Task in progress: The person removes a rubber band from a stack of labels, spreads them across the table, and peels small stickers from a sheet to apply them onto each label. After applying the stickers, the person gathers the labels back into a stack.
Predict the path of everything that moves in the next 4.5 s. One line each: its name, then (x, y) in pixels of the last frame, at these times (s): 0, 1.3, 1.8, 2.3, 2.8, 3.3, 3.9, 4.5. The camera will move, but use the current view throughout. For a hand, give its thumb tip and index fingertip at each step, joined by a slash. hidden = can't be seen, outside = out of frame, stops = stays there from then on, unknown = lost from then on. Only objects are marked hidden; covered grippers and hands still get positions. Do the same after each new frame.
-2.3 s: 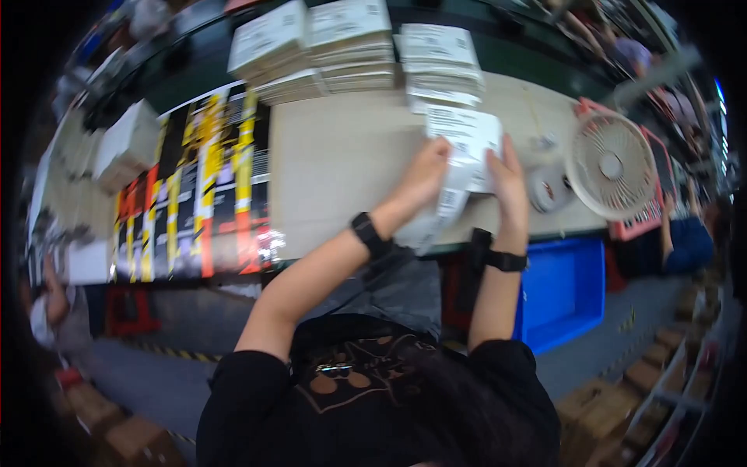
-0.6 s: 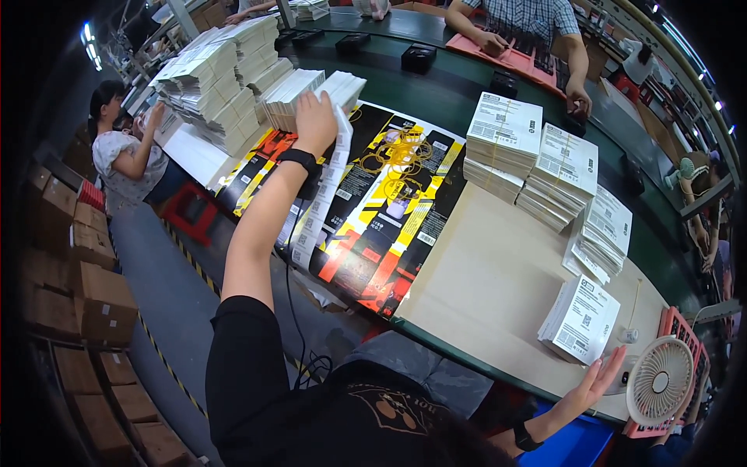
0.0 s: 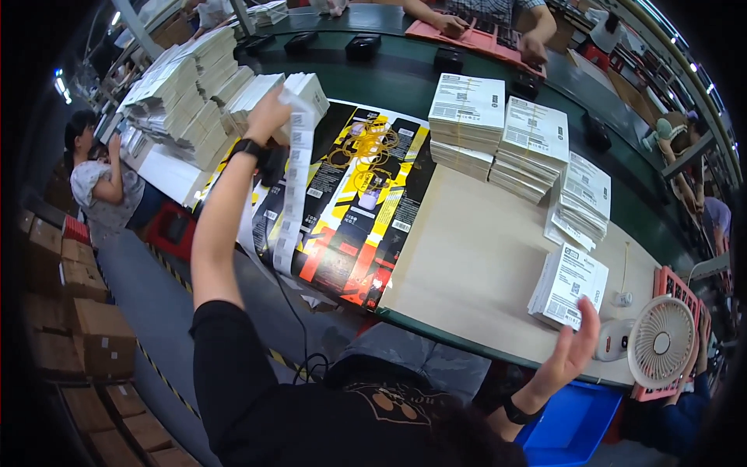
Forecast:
QR sticker backing strip: (294, 187) (302, 281) (292, 299) (293, 295) (293, 304) (330, 313) (335, 333) (404, 310)
stack of white printed labels: (303, 103) (373, 277) (353, 275) (327, 236) (323, 247) (362, 245) (437, 264) (451, 269)
yellow rubber band: hidden (414, 316) (389, 316) hidden hidden hidden hidden hidden
left hand: (294, 104)/(280, 85) (337, 285)/(359, 267) (300, 274)/(314, 267) (276, 270)/(281, 247) (276, 267)/(285, 249) (342, 291)/(345, 262) (377, 339)/(389, 301) (429, 307)/(410, 220)
right hand: (571, 327)/(592, 303) (419, 295)/(428, 302) (390, 306)/(411, 307) (364, 351)/(392, 350) (359, 176)/(367, 153) (375, 287)/(406, 251) (444, 297)/(456, 227) (458, 326)/(506, 260)

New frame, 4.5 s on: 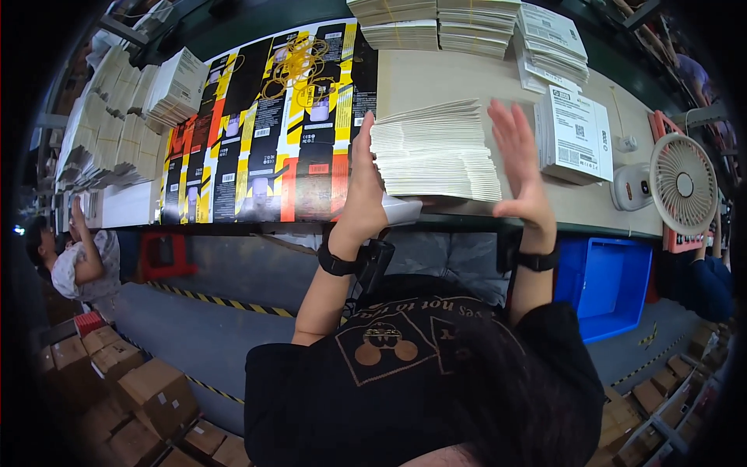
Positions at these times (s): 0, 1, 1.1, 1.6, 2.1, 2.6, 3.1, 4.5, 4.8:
QR sticker backing strip: (400, 211) (239, 193) (240, 192) (296, 200) (406, 245) (442, 212) (466, 234) (471, 256) (481, 241)
stack of white printed labels: (434, 152) (267, 169) (265, 169) (310, 165) (370, 173) stops
left hand: (426, 197)/(366, 114) (245, 154)/(245, 143) (242, 157)/(241, 146) (287, 169)/(269, 139) (427, 231)/(440, 214) (437, 208)/(448, 178) (464, 224)/(465, 216) (465, 253)/(462, 249) (468, 238)/(461, 242)
right hand: (467, 206)/(491, 114) (281, 174)/(314, 120) (279, 179)/(309, 122) (345, 177)/(366, 131) (487, 202)/(495, 166) (457, 241)/(460, 231) (484, 231)/(488, 223) (508, 185)/(523, 186) (508, 195)/(519, 188)

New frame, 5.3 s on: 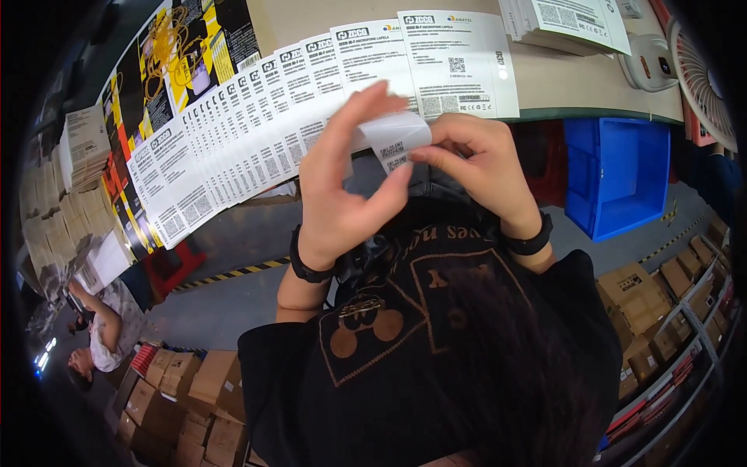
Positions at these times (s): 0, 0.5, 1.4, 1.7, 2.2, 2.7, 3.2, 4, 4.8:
QR sticker backing strip: (394, 140) (399, 155) (405, 180) (405, 180) (405, 180) (404, 180) (403, 180) (386, 184) (423, 188)
white printed label card: (458, 64) (458, 64) (458, 64) (458, 64) (458, 64) (458, 64) (458, 64) (475, 59) (467, 58)
small QR code sticker: hidden hidden (409, 71) (397, 78) (396, 79) (395, 79) (392, 78) hidden hidden
left hand: (381, 130)/(378, 96) (403, 150)/(392, 141) (409, 180)/(381, 180) unknown
right hand: (414, 159)/(420, 146) (437, 135)/(438, 123) (427, 71)/(432, 50) (414, 67)/(417, 63) (413, 68)/(415, 65) (403, 77)/(420, 63) (415, 58)/(434, 42) (375, 139)/(376, 59) (388, 130)/(377, 67)

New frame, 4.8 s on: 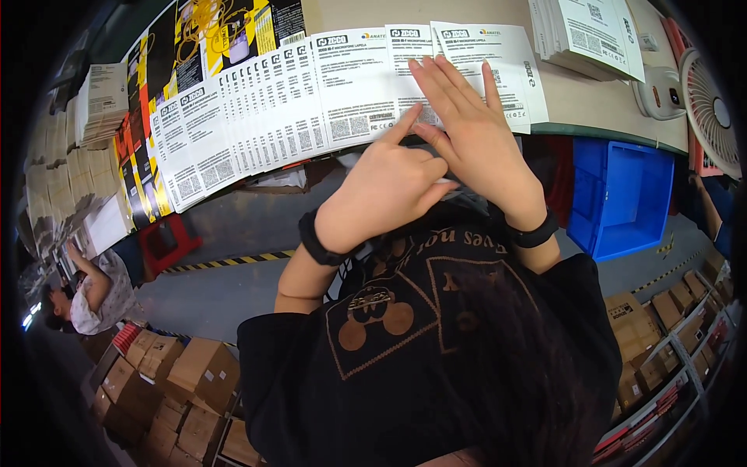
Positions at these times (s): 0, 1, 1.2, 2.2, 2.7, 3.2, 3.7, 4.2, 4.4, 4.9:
QR sticker backing strip: (446, 184) (416, 138) (427, 138) (386, 164) (370, 174) (371, 175) (369, 175) (368, 175) (365, 176) (411, 149)
white printed label card: (414, 76) (413, 109) (413, 109) (413, 109) (413, 109) (413, 109) (413, 109) (416, 80) (426, 79) (431, 82)
left hand: (442, 181)/(419, 178) (422, 142)/(425, 138) (425, 140)/(426, 135) (344, 178)/(330, 183) stops
right hand: (419, 125)/(419, 65) (450, 159)/(447, 146) (443, 155)/(445, 145) (381, 80)/(385, 78) (378, 81)/(384, 78) (373, 82)/(385, 76) (381, 98)/(417, 63) (412, 51)/(430, 13) (419, 35)/(421, 13) (430, 20)/(435, 14)

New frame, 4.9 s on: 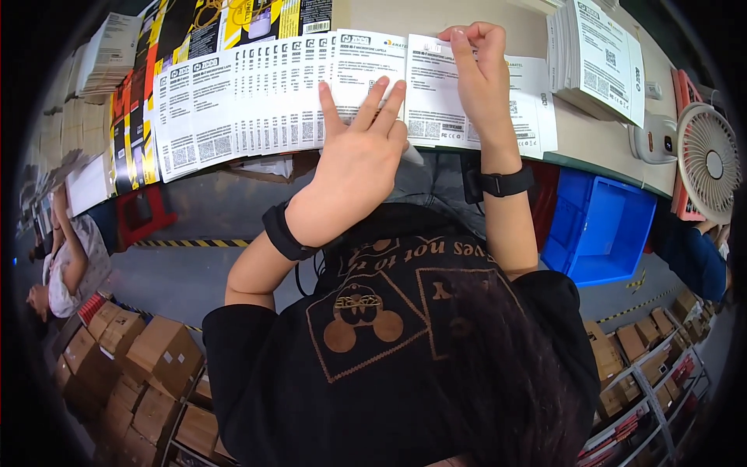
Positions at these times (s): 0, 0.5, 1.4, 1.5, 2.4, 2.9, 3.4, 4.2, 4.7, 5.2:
QR sticker backing strip: (411, 155) (411, 152) (376, 163) (375, 164) (399, 174) (392, 172) (391, 175) (364, 167) (375, 160) (369, 149)
white printed label card: hidden hidden (410, 85) (408, 86) (406, 93) (406, 93) (406, 93) (409, 80) (490, 94) (497, 108)
small QR code sticker: hidden hidden hidden hidden hidden (411, 94) (409, 96) hidden hidden (493, 109)
left hand: (387, 144)/(385, 137) (376, 150)/(377, 142) (349, 164)/(343, 168) (342, 169)/(338, 170) (386, 162)/(372, 159) (377, 177)/(359, 183) (373, 185)/(361, 182) (355, 173)/(338, 174) (357, 169)/(339, 176) (366, 164)/(353, 139)
right hand: (455, 35)/(460, 29) (438, 45)/(444, 18) (388, 173)/(379, 101) (387, 172)/(378, 100) (423, 150)/(423, 138) (431, 88)/(431, 84) (425, 90)/(427, 88) (350, 127)/(331, 82) (449, 119)/(443, 77) (390, 169)/(391, 150)

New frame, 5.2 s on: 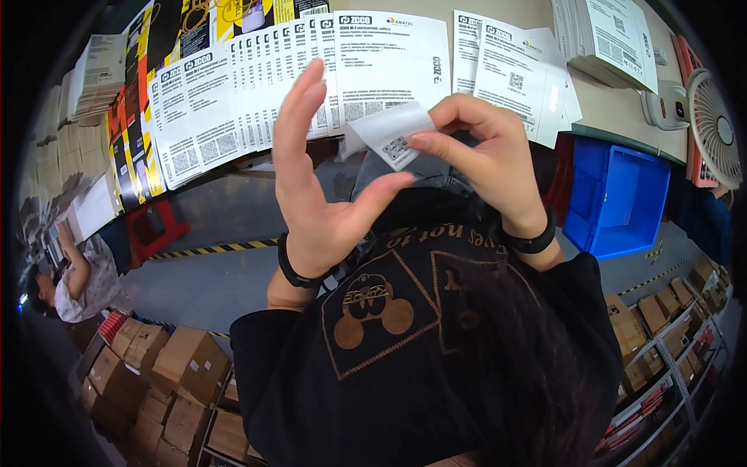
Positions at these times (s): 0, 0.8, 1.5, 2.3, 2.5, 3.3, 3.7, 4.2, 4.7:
QR sticker backing strip: (389, 132) (389, 148) (391, 158) (365, 164) (383, 153) (394, 164) (381, 152) (375, 149) (362, 148)
white printed label card: (393, 63) (393, 63) (393, 63) (397, 70) (451, 80) hidden hidden hidden hidden
white printed label card: hidden hidden hidden hidden (378, 82) (378, 82) (378, 82) (378, 82) (436, 74)
small QR code sticker: hidden (434, 77) (401, 78) hidden hidden hidden hidden hidden hidden
small QR code sticker: hidden hidden hidden hidden hidden (433, 91) (390, 76) (381, 78) hidden
left hand: (392, 147)/(375, 121) (369, 162)/(354, 164) (370, 175)/(358, 176) (358, 168)/(346, 167) (361, 168)/(349, 168) (353, 159)/(342, 173) (354, 161)/(346, 171) (354, 163)/(343, 171) (343, 165)/(330, 179)
right hand: (414, 151)/(413, 132) (462, 77)/(463, 78) (414, 77)/(426, 80) (360, 132)/(332, 88) (416, 84)/(413, 52) (444, 108)/(435, 87) (402, 64)/(406, 64) (398, 61)/(410, 44) (399, 117)/(390, 60)

